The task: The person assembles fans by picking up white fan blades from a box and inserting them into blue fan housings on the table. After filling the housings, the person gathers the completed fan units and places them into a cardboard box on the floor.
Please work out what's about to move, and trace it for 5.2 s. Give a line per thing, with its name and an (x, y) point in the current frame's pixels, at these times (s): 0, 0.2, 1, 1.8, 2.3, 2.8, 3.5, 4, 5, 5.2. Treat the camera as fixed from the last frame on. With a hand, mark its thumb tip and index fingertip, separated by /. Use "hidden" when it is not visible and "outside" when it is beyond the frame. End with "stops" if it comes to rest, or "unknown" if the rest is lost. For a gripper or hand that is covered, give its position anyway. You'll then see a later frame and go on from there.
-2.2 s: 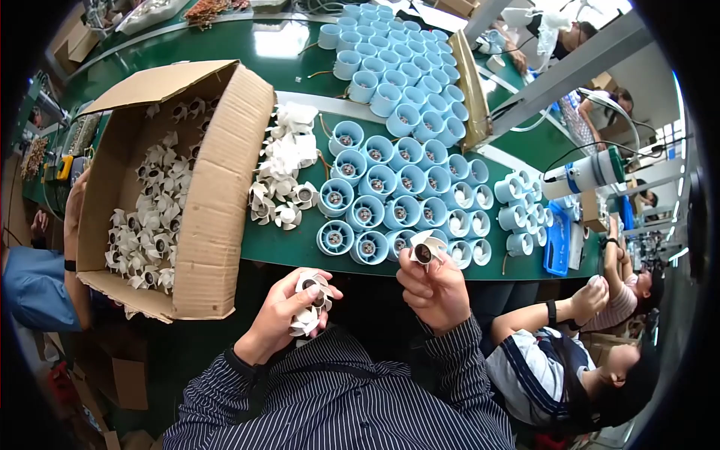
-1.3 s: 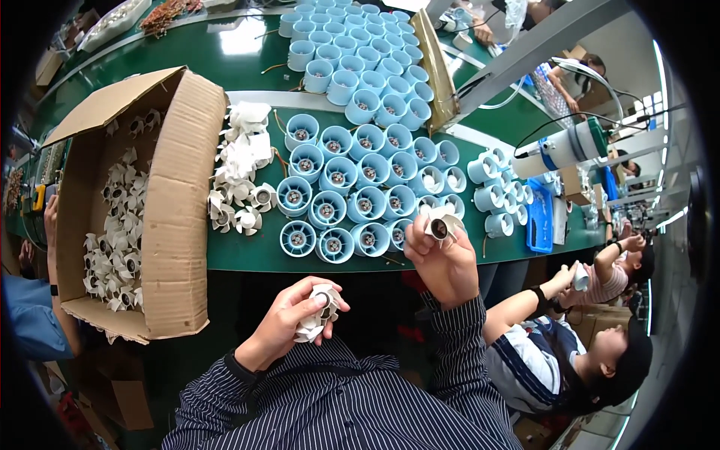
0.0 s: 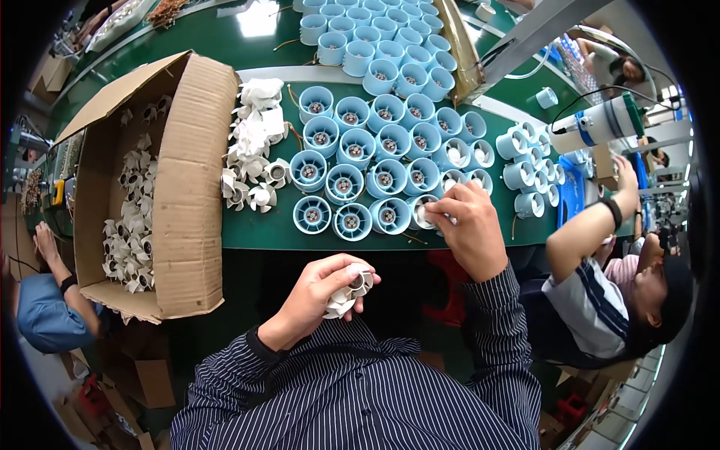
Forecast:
white fan blade: hidden hidden (358, 279) (349, 266) (355, 225) stops
white fan blade: hidden hidden hidden hidden hidden hidden (327, 270) (321, 280) (312, 217) (316, 216)
bunch of white fan blades: (349, 291) (351, 290) (349, 294) (339, 295) (330, 285) (326, 283) (326, 278) (317, 299) hidden hidden
left hand: (357, 270)/(372, 272) (359, 265)/(374, 266) (360, 281)/(377, 262) (352, 271)/(366, 250) (326, 254)/(351, 261) (324, 260)/(347, 251) (341, 278)/(352, 259) (320, 294)/(358, 274) (315, 281)/(321, 237) (315, 278)/(318, 233)
right hand: (430, 216)/(432, 212) (432, 216)/(434, 208) (414, 213)/(417, 207) (373, 271)/(371, 257) (370, 216)/(376, 212) (362, 233)/(360, 223) (356, 274)/(352, 266) (350, 279)/(340, 276) (324, 218)/(325, 215) (329, 220)/(328, 216)

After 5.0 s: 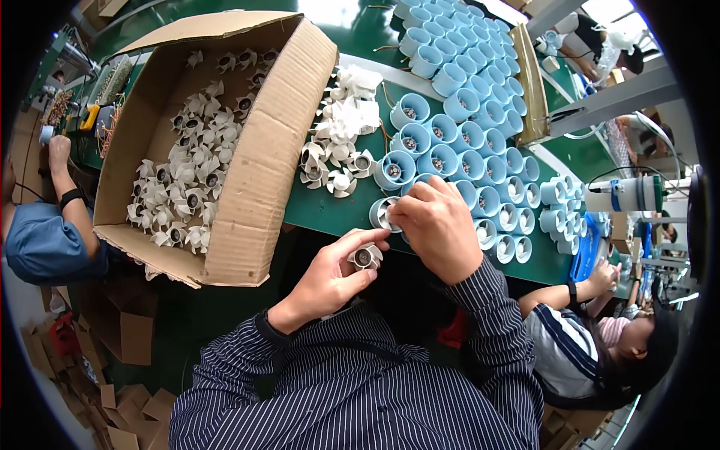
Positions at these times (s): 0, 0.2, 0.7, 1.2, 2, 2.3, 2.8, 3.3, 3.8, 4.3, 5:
white fan blade: (364, 258) (368, 256) (383, 265) (429, 274) (479, 201) (490, 207) stops
bunch of white fan blades: hidden hidden hidden hidden hidden hidden hidden (218, 107) (164, 123) (390, 249) (399, 264)
white fan blade: hidden hidden hidden hidden hidden hidden hidden hidden hidden (390, 296) (471, 251)
left hand: (376, 276)/(390, 235) (378, 273)/(388, 230) (381, 270)/(390, 246) (425, 267)/(436, 272) (403, 274)/(410, 258) (382, 306)/(391, 283) (172, 107)/(166, 102) (232, 112)/(215, 89) (163, 89)/(181, 80) (401, 235)/(408, 210) (390, 230)/(424, 234)
right hand: (399, 218)/(400, 215) (402, 221)/(401, 217) (401, 285)/(404, 270) (446, 273)/(455, 266) (486, 200)/(489, 199) (494, 211)/(499, 202) (423, 308)/(422, 300) (413, 314)/(414, 308) (401, 314)/(400, 307) (392, 302)/(399, 291) (478, 251)/(482, 249)

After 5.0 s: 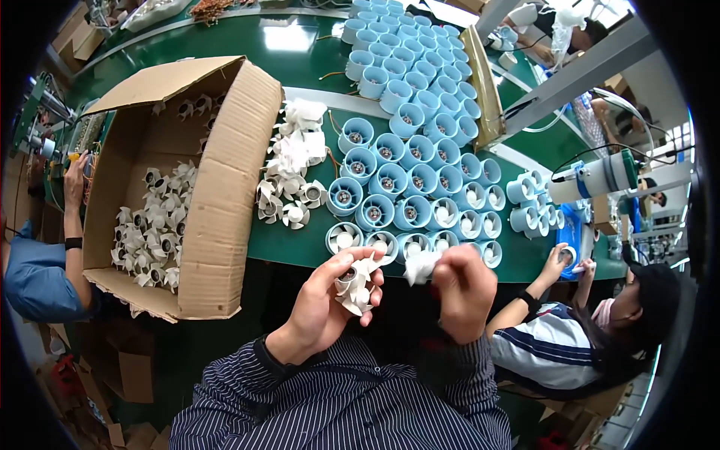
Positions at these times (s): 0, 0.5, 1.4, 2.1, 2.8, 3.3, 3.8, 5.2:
bunch of white fan blades: (357, 286) (355, 298) (371, 301) (340, 305) (342, 292) (341, 301) (328, 286) hidden
white fan blade: (421, 265) (417, 212) stops
white fan blade: hidden hidden (385, 286) (380, 212) stops
white fan blade: hidden hidden hidden hidden (345, 277) (360, 195) (352, 194) (345, 196)
left hand: (343, 254)/(380, 254) (348, 274)/(384, 266) (374, 298)/(387, 258) (349, 281)/(363, 285) (359, 288)/(366, 270) (342, 280)/(362, 277) (330, 290)/(349, 265) (382, 309)/(392, 284)
right hand: (434, 264)/(439, 261) (430, 210)/(434, 207) (398, 277)/(390, 262) (394, 203)/(397, 202) (375, 271)/(375, 260) (372, 193)/(378, 189) (354, 190)/(357, 186) (460, 176)/(463, 177)

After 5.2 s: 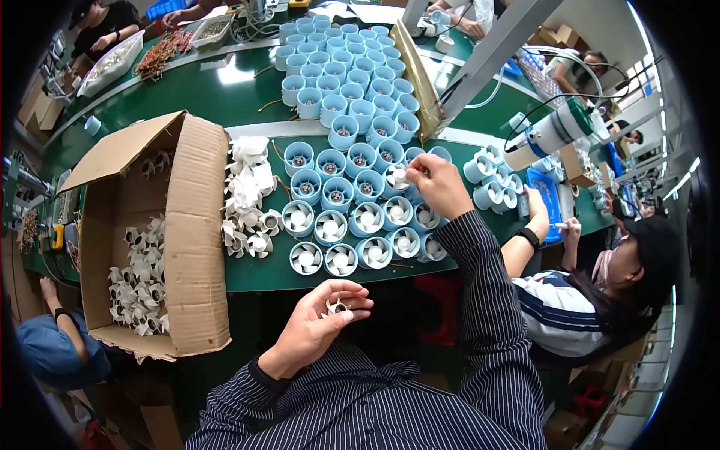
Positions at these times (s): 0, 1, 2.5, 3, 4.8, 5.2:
white fan blade: (336, 309) (333, 268) (369, 186) stops
bunch of white fan blades: hidden hidden hidden (157, 242) (253, 301) (281, 283)
white fan blade: hidden hidden hidden hidden (289, 289) (337, 221)
left hand: (354, 314)/(361, 289) (331, 273)/(344, 252) (115, 267)/(102, 251) (165, 252)/(155, 233) (261, 280)/(260, 262) (293, 259)/(296, 251)
right hand: (409, 170)/(413, 170) (352, 285)/(345, 276) (380, 203)/(377, 189) (371, 320)/(363, 310) (288, 307)/(278, 264) (327, 238)/(320, 216)

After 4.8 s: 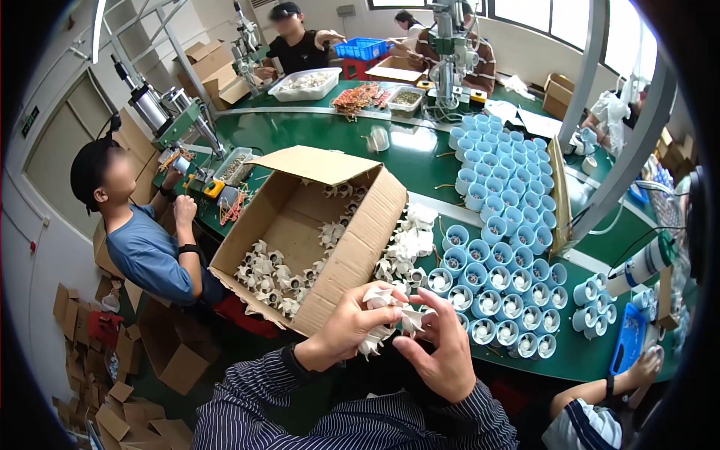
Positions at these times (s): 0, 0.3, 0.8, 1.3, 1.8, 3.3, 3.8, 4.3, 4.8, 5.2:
bunch of white fan blades: (379, 318) (400, 320) (386, 326) (374, 332) (374, 334) (391, 339) (397, 325) (397, 321) (401, 325) (405, 325)
white fan blade: (412, 321) (463, 292) (428, 279) (420, 233) (437, 216) (474, 274) (471, 273) stops
left hand: (395, 307)/(399, 295) (419, 307)/(422, 303) (402, 308)/(416, 305) (388, 325)/(402, 315) (387, 327)/(402, 317) (404, 338)/(417, 322) (412, 329)/(421, 305) (417, 332)/(419, 302) (420, 331)/(423, 302) (426, 331)/(428, 299)
right hand: (406, 332)/(416, 299) (451, 301)/(452, 284) (424, 289)/(418, 270) (423, 233)/(421, 229) (443, 215)/(445, 210) (483, 269)/(486, 268) (447, 297)/(451, 286) (424, 309)/(431, 300) (413, 318)/(430, 315) (420, 317)/(437, 316)

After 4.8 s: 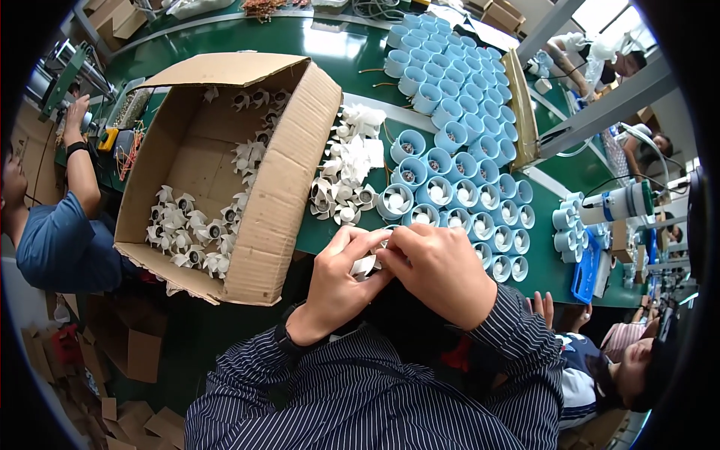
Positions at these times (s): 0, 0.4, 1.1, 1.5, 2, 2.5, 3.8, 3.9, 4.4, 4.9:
bunch of white fan blades: (364, 265) (370, 265) (383, 280) (385, 283) (391, 288) (397, 286) (367, 276) (367, 277) (367, 274) (376, 280)
white fan blade: hidden hidden (406, 269) (409, 271) (418, 279) (424, 278) (414, 174) stops
left hand: (390, 270)/(389, 233) (396, 269)/(396, 230) (412, 292)/(413, 248) (416, 295)/(417, 251) (421, 304)/(426, 259) (425, 304)/(432, 260) (382, 254)/(399, 244) (376, 244)/(398, 240) (369, 230)/(398, 233) (380, 230)/(408, 234)
right hand: (382, 257)/(402, 250) (391, 255)/(412, 253) (417, 269)/(420, 259) (420, 272)/(423, 264) (425, 277)/(431, 262) (430, 278)/(435, 267) (425, 168)/(428, 164) (423, 169)/(426, 164) (406, 215)/(409, 202) (415, 260)/(416, 250)

